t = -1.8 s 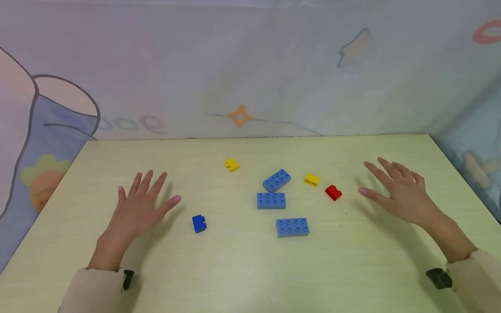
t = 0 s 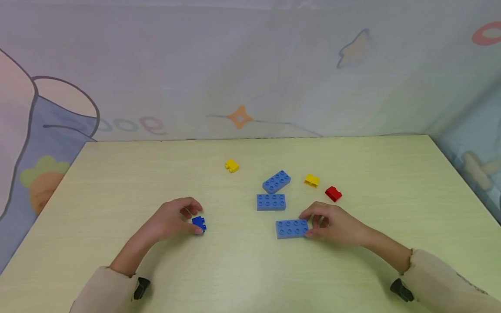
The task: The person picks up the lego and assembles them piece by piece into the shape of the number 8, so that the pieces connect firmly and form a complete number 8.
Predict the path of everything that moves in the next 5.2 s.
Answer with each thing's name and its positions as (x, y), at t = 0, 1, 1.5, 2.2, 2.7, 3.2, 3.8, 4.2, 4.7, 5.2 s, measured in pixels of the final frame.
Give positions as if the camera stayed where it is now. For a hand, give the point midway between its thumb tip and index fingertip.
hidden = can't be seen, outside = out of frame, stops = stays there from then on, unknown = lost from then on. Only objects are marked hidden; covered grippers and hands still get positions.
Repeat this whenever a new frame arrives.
small dark blue brick: (199, 224) (199, 222) (197, 220) (227, 213) (262, 212) (277, 220) (281, 223) stops
left hand: (205, 217) (206, 219) (204, 218) (228, 211) (261, 209) (277, 217) (280, 219) stops

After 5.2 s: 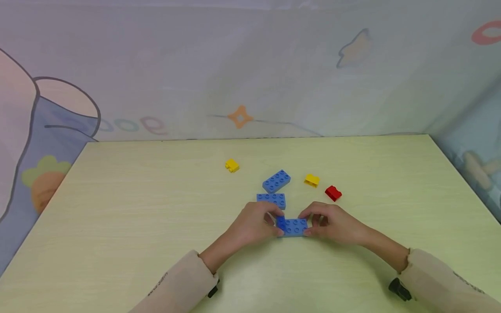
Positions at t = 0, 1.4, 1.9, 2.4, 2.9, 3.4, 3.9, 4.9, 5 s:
small red brick: (333, 193) (333, 193) (333, 193) (333, 193) (332, 194) (331, 194) (332, 194) (325, 204) (321, 207)
right hand: (297, 222) (300, 218) (315, 200) (330, 190) (330, 193) (330, 191) (327, 191) (320, 202) (316, 205)

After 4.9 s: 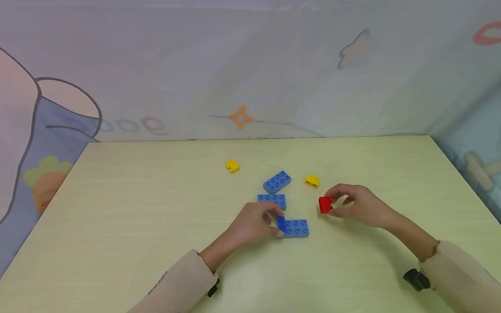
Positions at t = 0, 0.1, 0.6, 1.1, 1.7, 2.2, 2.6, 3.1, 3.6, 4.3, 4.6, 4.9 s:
small red brick: (326, 205) (322, 208) (310, 222) (308, 223) stops
right hand: (320, 203) (316, 206) (303, 218) stops

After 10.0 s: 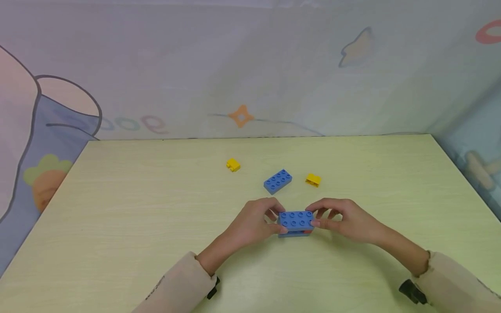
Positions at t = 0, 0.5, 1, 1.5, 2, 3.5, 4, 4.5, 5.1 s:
small yellow brick: (313, 180) (313, 180) (313, 180) (309, 181) (309, 181) (311, 185) (313, 192) (313, 210) (313, 214)
right hand: (305, 213) (314, 191) (317, 178) (311, 181) (308, 177) (306, 185) (306, 192) (304, 209) (305, 213)

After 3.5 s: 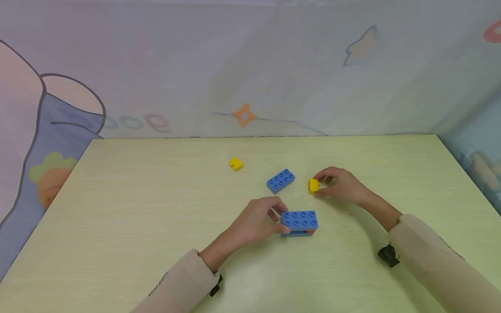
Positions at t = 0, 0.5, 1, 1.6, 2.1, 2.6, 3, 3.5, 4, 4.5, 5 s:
small yellow brick: (314, 185) (316, 192) (316, 210) (316, 214) (315, 215) (315, 215) (315, 215) (314, 215) (315, 215) (315, 215) hidden
right hand: (309, 185) (309, 192) (307, 209) (308, 213) stops

